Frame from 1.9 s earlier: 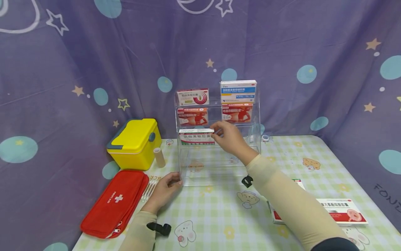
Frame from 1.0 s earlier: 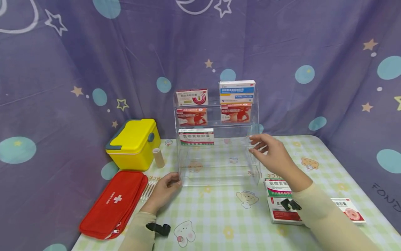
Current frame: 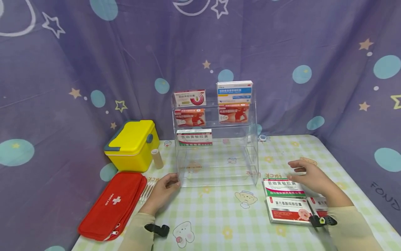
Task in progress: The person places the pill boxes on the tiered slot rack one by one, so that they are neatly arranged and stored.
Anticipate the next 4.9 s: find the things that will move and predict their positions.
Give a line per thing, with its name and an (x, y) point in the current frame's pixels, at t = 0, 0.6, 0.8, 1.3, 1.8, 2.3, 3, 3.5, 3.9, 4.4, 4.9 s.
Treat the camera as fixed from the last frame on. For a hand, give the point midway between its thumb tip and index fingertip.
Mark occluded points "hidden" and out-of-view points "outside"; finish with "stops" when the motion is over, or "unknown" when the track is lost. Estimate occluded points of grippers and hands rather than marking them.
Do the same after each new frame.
white and green medicine box: (284, 188) (284, 188) (284, 188) (284, 187) (285, 187) (285, 188) (284, 183) (284, 151) (264, 119) (235, 122) (235, 135)
right hand: (283, 170) (284, 179) (285, 180) (286, 183) (286, 182) (284, 187) (286, 178) (294, 153) (278, 124) (246, 120) (242, 130)

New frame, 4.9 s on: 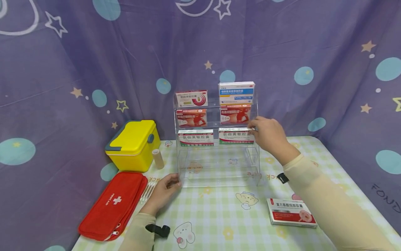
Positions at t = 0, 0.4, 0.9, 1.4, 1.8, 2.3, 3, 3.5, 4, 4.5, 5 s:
white and red medicine box: (329, 212) (329, 212) (329, 212) (329, 212) (329, 212) (333, 209) (333, 197) (333, 192) (329, 186) (325, 175) (276, 148)
right hand: (244, 131) (244, 131) (249, 130) (297, 158) (322, 194) (329, 202) (331, 197) (336, 187) (338, 185) (335, 178) (289, 151)

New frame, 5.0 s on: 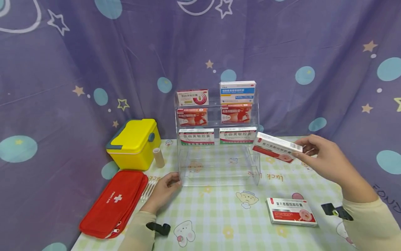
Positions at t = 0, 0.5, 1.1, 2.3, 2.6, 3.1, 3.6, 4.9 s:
white and red medicine box: (277, 148) (221, 151) (200, 157) stops
white and red medicine box: (292, 211) (292, 211) (292, 211) (292, 211) (292, 211) (292, 211) (301, 212) (300, 194)
right hand: (289, 151) (229, 148) (207, 153) (236, 162) (272, 180) (294, 198) (299, 202) (302, 195)

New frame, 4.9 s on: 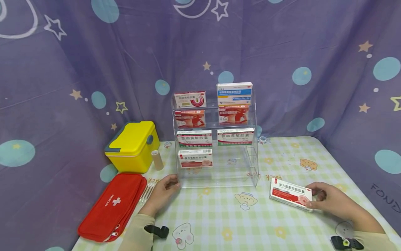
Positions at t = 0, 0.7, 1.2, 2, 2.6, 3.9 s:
white and red medicine box: (291, 195) (292, 191) (293, 187) (266, 145) (239, 151) (234, 156)
right hand: (301, 196) (302, 187) (304, 183) (285, 148) (249, 147) (244, 153)

